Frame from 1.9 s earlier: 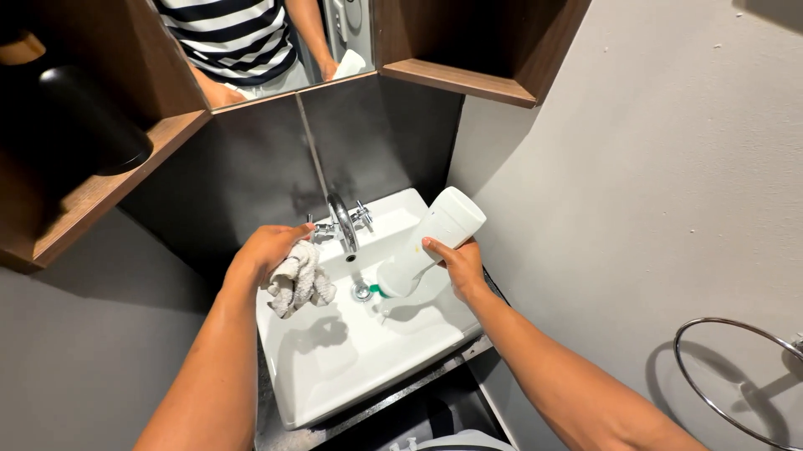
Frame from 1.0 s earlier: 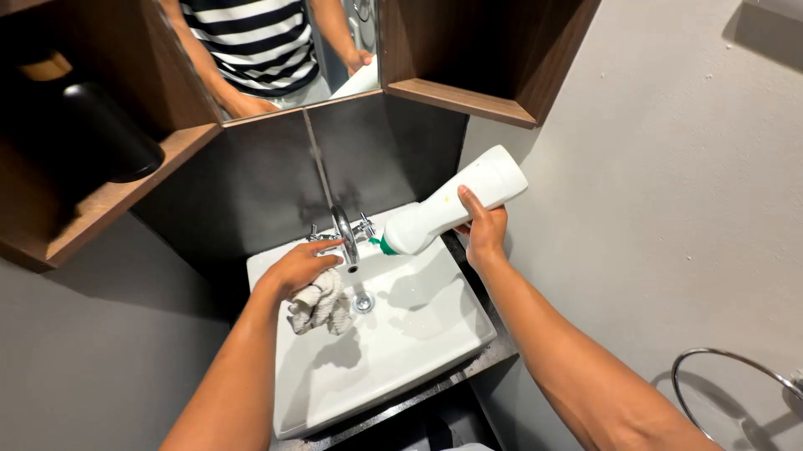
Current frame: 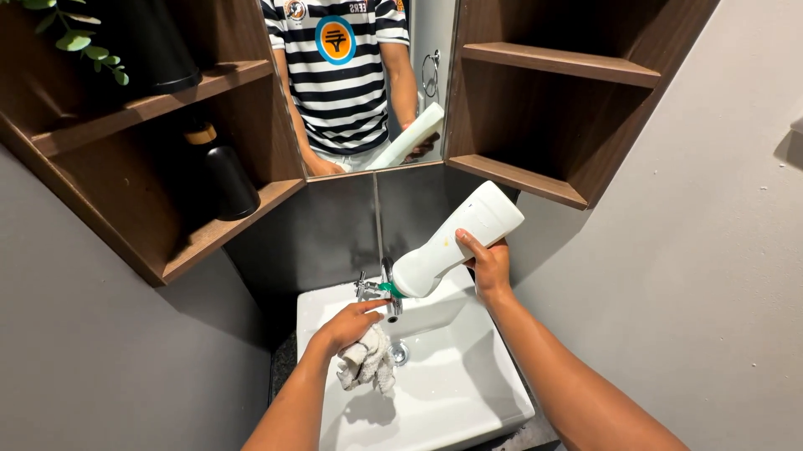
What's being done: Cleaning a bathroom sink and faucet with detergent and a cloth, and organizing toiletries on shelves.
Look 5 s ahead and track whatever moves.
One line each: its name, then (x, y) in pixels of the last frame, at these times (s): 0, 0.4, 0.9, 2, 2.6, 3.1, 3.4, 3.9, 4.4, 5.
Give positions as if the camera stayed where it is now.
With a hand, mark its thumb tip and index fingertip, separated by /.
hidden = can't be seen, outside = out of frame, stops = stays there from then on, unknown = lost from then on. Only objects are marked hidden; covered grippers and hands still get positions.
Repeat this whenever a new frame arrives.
white detergent bottle with green cap: (454, 242) (446, 244) (449, 227) (433, 203) (441, 204) (439, 204) (440, 200) (454, 208) (473, 253) (467, 247)
white cloth with dark stripes: (368, 360) (370, 358) (369, 364) (374, 355) (372, 358) (371, 362) (372, 364) (368, 373) (376, 376) (380, 367)
right hand: (460, 234)/(466, 225) (452, 238)/(453, 225) (459, 221)/(461, 208) (434, 197)/(444, 187) (446, 196)/(451, 191) (441, 195)/(445, 190) (441, 191)/(450, 186) (448, 203)/(460, 196) (480, 245)/(496, 239) (470, 237)/(489, 233)

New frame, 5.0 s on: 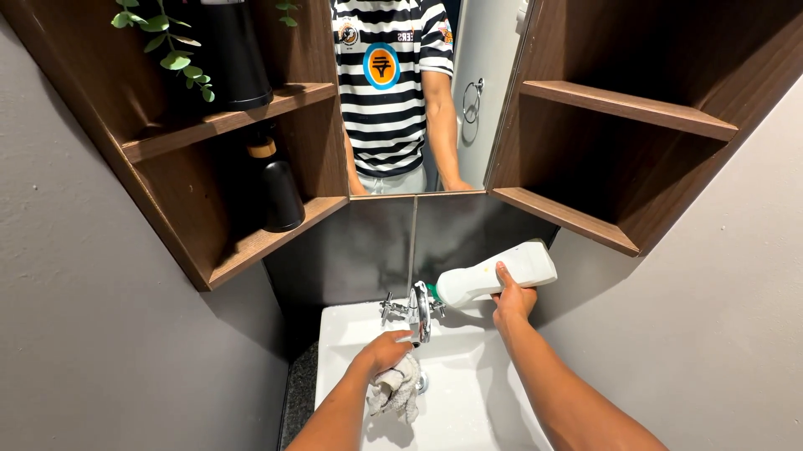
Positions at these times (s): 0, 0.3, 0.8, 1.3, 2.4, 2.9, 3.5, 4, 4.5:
white detergent bottle with green cap: (494, 276) (499, 275) (493, 270) (493, 267) (409, 250) (406, 253) (396, 246) (395, 237) (462, 229)
white cloth with dark stripes: (394, 388) (394, 389) (389, 382) (383, 380) (373, 382) (373, 385) (375, 385) (376, 383) (394, 376)
left hand: (410, 348)/(412, 333) (410, 348)/(413, 335) (403, 343)/(408, 328) (398, 341)/(403, 327) (383, 338)/(383, 322) (382, 342)/(380, 328) (383, 342)/(382, 328) (384, 342)/(385, 325) (401, 330)/(411, 319)
right hand: (498, 267)/(517, 264) (502, 264)/(520, 264) (492, 261)/(510, 258) (496, 257)/(512, 253) (401, 249)/(415, 234) (399, 256)/(411, 240) (385, 251)/(398, 230) (383, 242)/(398, 219) (462, 217)/(464, 208)

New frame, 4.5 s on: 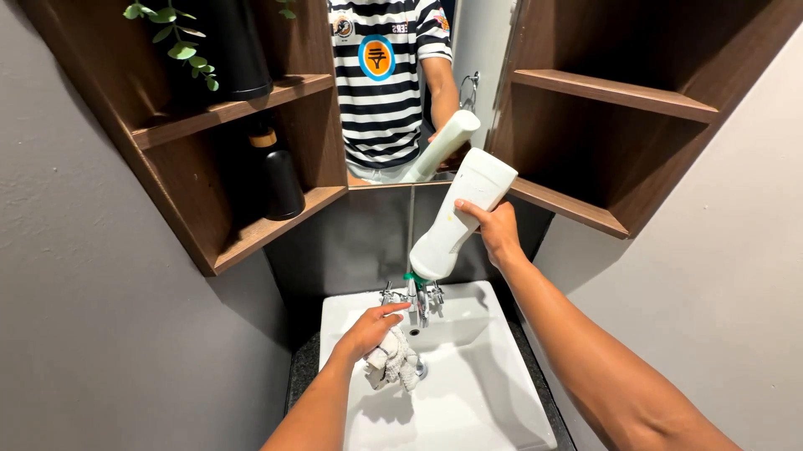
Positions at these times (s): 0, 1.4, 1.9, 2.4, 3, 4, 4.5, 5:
white detergent bottle with green cap: (459, 217) (469, 227) (526, 286) (474, 361) (485, 369) (505, 296) (502, 256) (499, 274)
white cloth with dark stripes: (394, 361) (393, 379) (387, 402) (371, 396) (374, 406) (424, 393) (444, 370) (436, 374)
left hand: (400, 317)/(410, 306) (403, 339)/(415, 331) (400, 350)/(398, 371) (377, 358)/(376, 363) (374, 366)/(373, 372) (430, 349)/(429, 359) (457, 337)/(441, 329) (445, 340)/(431, 331)
right hand: (459, 204)/(461, 197) (469, 226)/(474, 211) (525, 280)/(545, 268) (470, 357)/(486, 342) (480, 358)/(491, 346) (503, 291)/(518, 281) (497, 254)/(514, 246) (498, 271)/(507, 265)

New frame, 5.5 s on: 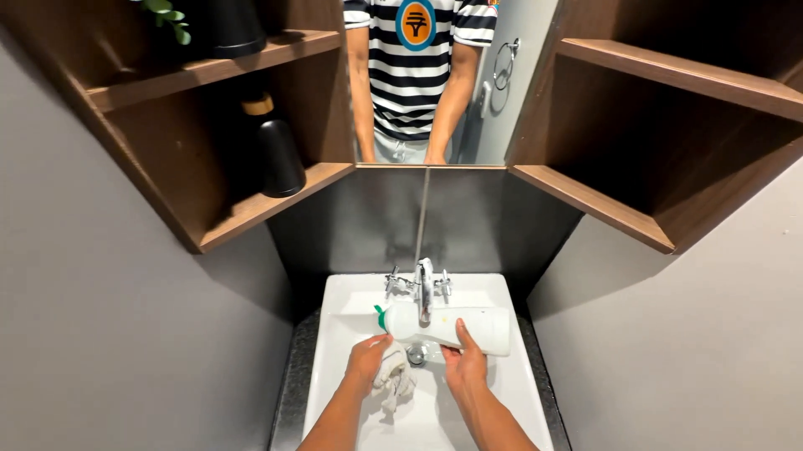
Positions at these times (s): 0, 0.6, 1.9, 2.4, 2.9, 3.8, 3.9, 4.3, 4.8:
white detergent bottle with green cap: (444, 327) (431, 318) (394, 345) (373, 281) (382, 263) (320, 298) (316, 304) (308, 296) (340, 291)
white cloth with dark stripes: (394, 378) (372, 392) (342, 397) (352, 369) (353, 350) (315, 385) (316, 392) (323, 399) (327, 377)
left hand: (391, 338)/(391, 338) (376, 349)/(378, 348) (338, 344)/(343, 357) (341, 325)/(346, 320) (345, 306)/(346, 310) (278, 364)/(301, 356) (284, 370)/(307, 360) (292, 374)/(314, 370) (300, 334)/(320, 334)
right hand: (460, 323)/(464, 317) (448, 321)/(445, 314) (377, 363)/(398, 341) (360, 291)/(384, 271) (369, 273)/(392, 256) (315, 299)/(329, 286) (310, 305)/(325, 290) (304, 299)/(316, 283) (353, 289)/(363, 279)

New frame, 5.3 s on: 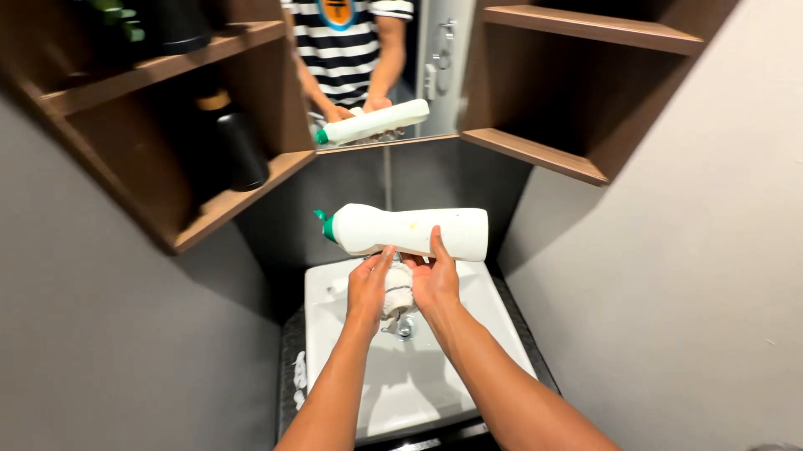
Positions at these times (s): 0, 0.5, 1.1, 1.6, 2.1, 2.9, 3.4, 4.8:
white detergent bottle with green cap: (408, 232) (530, 271) (581, 287) (561, 266) (569, 254) (557, 239) (567, 231) (574, 261)
white cloth with dark stripes: (398, 293) (497, 325) (523, 351) (505, 337) (478, 325) (483, 330) (482, 335) (500, 322)
left hand: (389, 249)/(399, 256) (503, 282)/(496, 290) (533, 309)/(530, 312) (509, 294)/(508, 305) (469, 282)/(466, 293) (467, 284)/(474, 296) (470, 290)/(477, 301) (511, 273)/(514, 291)
right hand: (439, 230)/(432, 225) (547, 276)/(554, 272) (566, 293)/(588, 286) (545, 276)/(569, 263) (552, 261)/(574, 250) (545, 249)/(564, 234) (553, 242)/(574, 223) (560, 270)/(572, 259)

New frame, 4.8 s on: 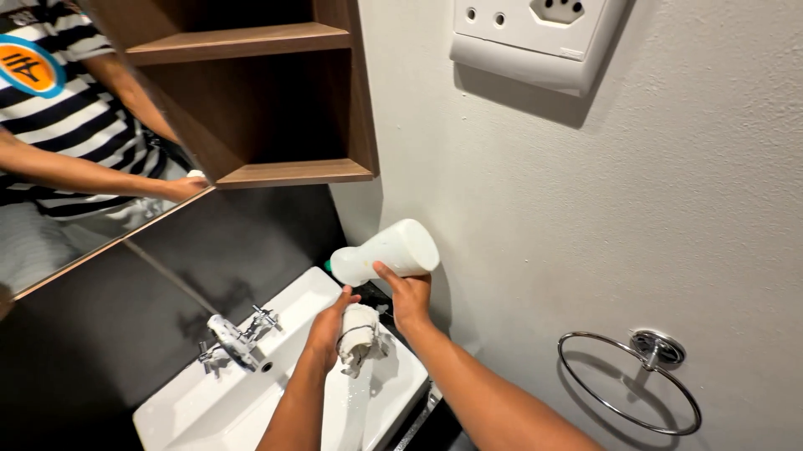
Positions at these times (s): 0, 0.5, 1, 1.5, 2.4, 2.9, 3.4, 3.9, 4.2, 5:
white detergent bottle with green cap: (384, 253) (351, 278) (321, 270) (309, 276) (295, 239) outside outside hidden hidden hidden
white cloth with dark stripes: (359, 338) (340, 332) (333, 333) (329, 340) (274, 297) (217, 226) (22, 37) outside outside outside
left hand: (345, 289)/(362, 299) (339, 284)/(344, 286) (336, 287)/(324, 285) (342, 294)/(328, 294) (284, 231)/(282, 234) (225, 127)/(223, 121) outside unknown
right hand: (372, 270)/(384, 250) (383, 284)/(367, 284) (333, 265)/(349, 254) (286, 257)/(278, 238) (287, 223)/(282, 205) outside outside unknown

